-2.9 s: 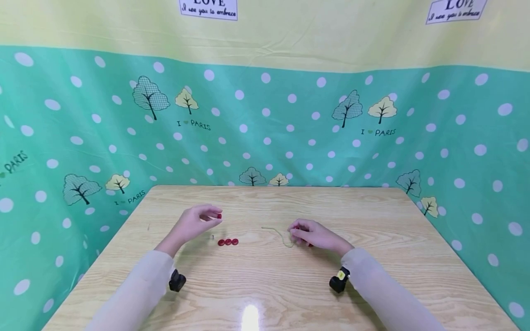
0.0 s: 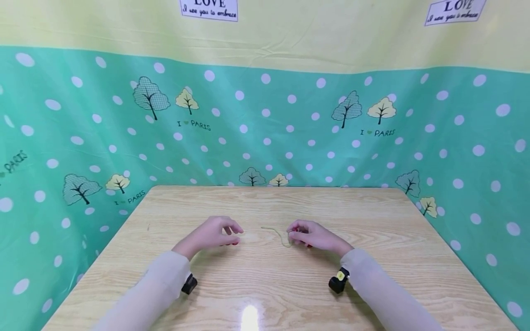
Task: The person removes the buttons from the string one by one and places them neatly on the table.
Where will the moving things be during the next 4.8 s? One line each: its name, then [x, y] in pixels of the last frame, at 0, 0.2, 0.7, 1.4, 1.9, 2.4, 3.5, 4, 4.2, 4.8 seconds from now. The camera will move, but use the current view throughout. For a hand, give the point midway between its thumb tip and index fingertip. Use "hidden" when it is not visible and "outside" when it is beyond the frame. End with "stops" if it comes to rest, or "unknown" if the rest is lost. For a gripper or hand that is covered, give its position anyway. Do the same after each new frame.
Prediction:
red button: hidden hidden hidden hidden [285, 231] [283, 231] [261, 224] [248, 223] [244, 223] [233, 222]
left hand: [237, 239] [245, 238] [264, 236] [286, 235] [288, 236] [283, 235] [261, 229] [248, 228] [244, 228] [233, 226]

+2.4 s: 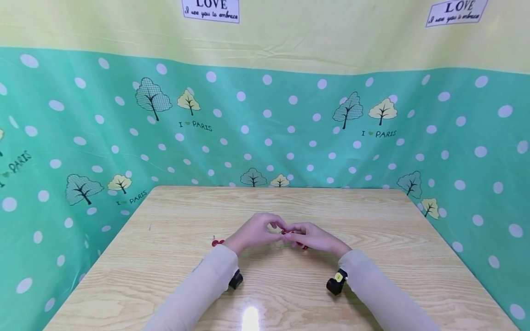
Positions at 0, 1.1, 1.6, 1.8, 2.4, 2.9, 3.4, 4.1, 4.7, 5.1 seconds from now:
red button: [284, 232] [262, 224] [249, 224] [245, 224] [234, 222] [225, 221] [220, 221] [210, 229] [206, 240] [207, 242]
left hand: [284, 236] [262, 229] [249, 228] [245, 228] [234, 226] [224, 225] [219, 224] [208, 232] [204, 245] [206, 247]

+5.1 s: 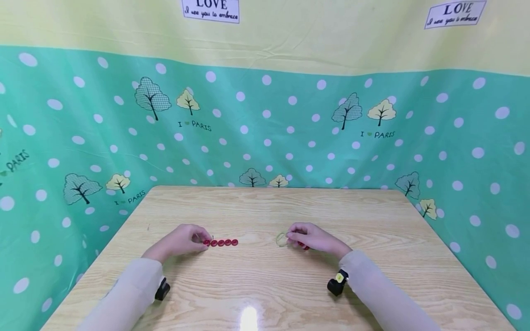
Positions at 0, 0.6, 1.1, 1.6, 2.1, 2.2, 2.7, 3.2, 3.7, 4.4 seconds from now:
left hand: [205, 247] [204, 247] [205, 245] [214, 241] [229, 239] [235, 238] [266, 236] [286, 237] [287, 239] [279, 234]

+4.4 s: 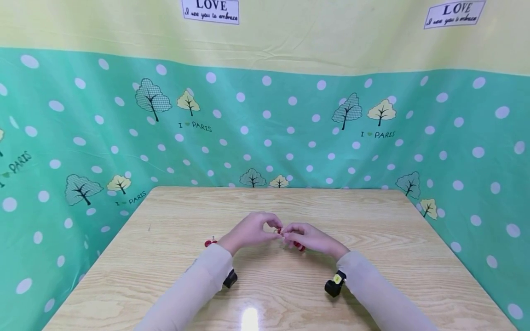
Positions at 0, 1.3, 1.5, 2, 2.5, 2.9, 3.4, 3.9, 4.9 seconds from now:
red button: [280, 231] [263, 225] [258, 225] [247, 226] [237, 224] [229, 224] [222, 223] [217, 224] [201, 236]
green string with red buttons: [286, 241] [285, 242] [285, 241] [285, 241] [286, 241] [286, 241] [285, 241] [275, 250] [275, 249]
left hand: [279, 234] [262, 230] [257, 230] [246, 231] [235, 229] [227, 228] [220, 228] [215, 229] [198, 241]

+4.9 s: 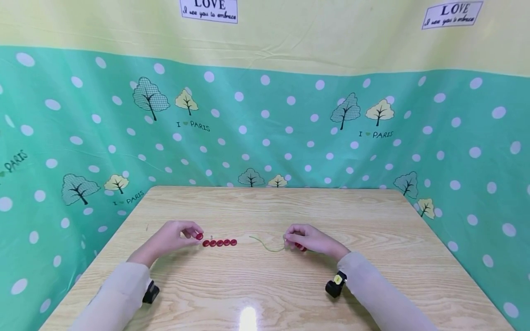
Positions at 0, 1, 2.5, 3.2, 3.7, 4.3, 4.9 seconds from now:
left hand: [196, 241] [195, 247] [216, 237] [262, 242] [267, 249] [269, 247] [272, 243]
right hand: [283, 240] [283, 241] [281, 240] [279, 240] [281, 243] [290, 247] [293, 248]

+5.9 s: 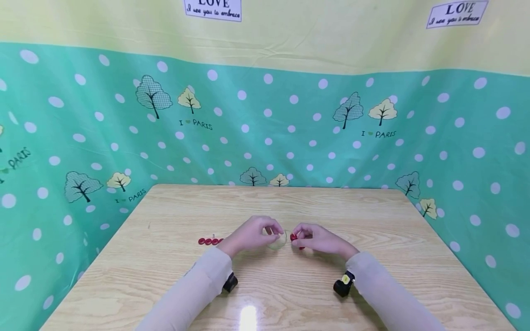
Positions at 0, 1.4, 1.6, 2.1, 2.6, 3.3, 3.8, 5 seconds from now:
red button: [293, 237] [290, 238] [290, 237] [287, 235] [283, 234] [272, 228] [258, 227] [227, 219]
left hand: [277, 237] [289, 241] [288, 241] [287, 238] [283, 238] [270, 232] [257, 232] [226, 223]

